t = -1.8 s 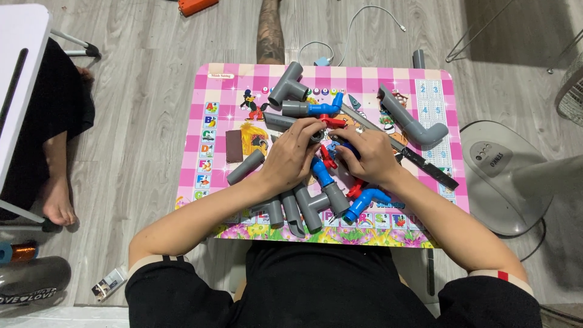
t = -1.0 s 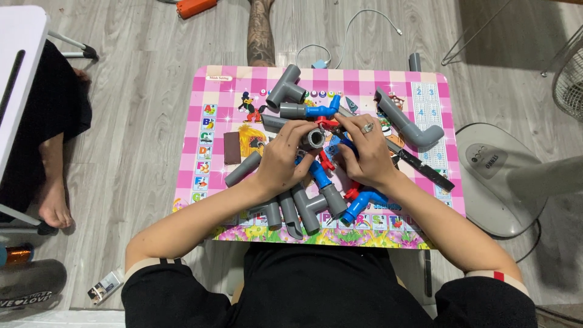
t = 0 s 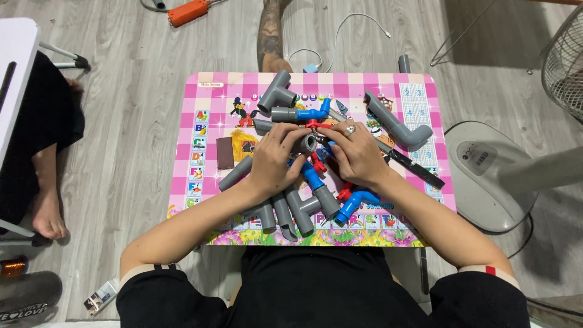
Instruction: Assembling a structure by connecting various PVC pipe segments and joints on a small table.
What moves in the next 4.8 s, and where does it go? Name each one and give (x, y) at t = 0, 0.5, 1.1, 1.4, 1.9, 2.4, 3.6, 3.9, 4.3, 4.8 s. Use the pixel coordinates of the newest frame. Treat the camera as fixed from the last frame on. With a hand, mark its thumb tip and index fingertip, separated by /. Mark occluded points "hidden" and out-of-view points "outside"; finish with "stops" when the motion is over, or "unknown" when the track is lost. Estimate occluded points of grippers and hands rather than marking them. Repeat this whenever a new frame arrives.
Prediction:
gray PVC pipe fitting: (305, 144) (306, 146) (306, 147) (307, 144) (306, 153) (305, 151) (306, 149) (305, 160) (307, 156) (310, 151)
left hand: (308, 151)/(310, 130) (309, 152)/(313, 131) (312, 153)/(309, 136) (311, 153)/(310, 129) (316, 162)/(308, 148) (316, 157)/(308, 142) (314, 156)/(307, 139) (319, 169)/(310, 156) (322, 164)/(311, 145) (317, 159)/(310, 140)
right hand: (334, 145)/(318, 127) (320, 161)/(319, 132) (325, 151)/(321, 122) (325, 146)/(321, 114) (320, 154)/(324, 134) (322, 155)/(317, 128) (318, 152)/(317, 128) (323, 160)/(323, 141) (322, 156)/(317, 133) (320, 152)/(319, 128)

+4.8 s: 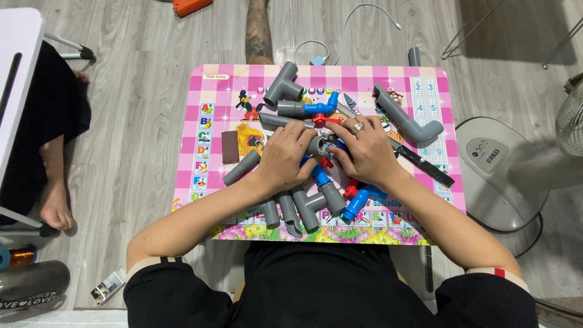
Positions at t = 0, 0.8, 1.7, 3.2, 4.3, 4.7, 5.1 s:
gray PVC pipe fitting: (316, 146) (312, 159) (311, 144) (308, 138) (301, 155) (297, 153) (297, 151)
blue-handled cutting pliers: (339, 144) (338, 152) (342, 142) (476, 162) (374, 168) stops
left hand: (323, 154)/(317, 135) (326, 168)/(317, 156) (325, 154)/(316, 140) (322, 148)/(314, 134) (314, 163)/(302, 124) (312, 159)/(298, 122) (316, 157)/(297, 119)
right hand: (327, 148)/(326, 122) (334, 158)/(336, 141) (334, 144)/(339, 126) (469, 162)/(477, 164) (345, 313)/(365, 305) (354, 321)/(378, 309) (374, 316)/(390, 305)

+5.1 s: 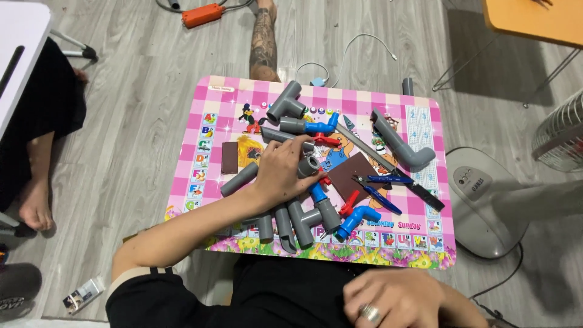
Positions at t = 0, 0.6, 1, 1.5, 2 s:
gray PVC pipe fitting: (307, 166) (306, 165) (308, 154) (311, 155) (316, 157)
blue-handled cutting pliers: (376, 187) (378, 178) (345, 159) (340, 162) (341, 164)
left hand: (324, 173)/(310, 135) (319, 168)/(302, 155) (319, 161)/(313, 142) (322, 163)/(315, 143) (318, 166)/(314, 144)
right hand: outside/(400, 322) (380, 193)/(385, 161) (346, 170)/(339, 144) (336, 166)/(336, 149) (337, 168)/(338, 150)

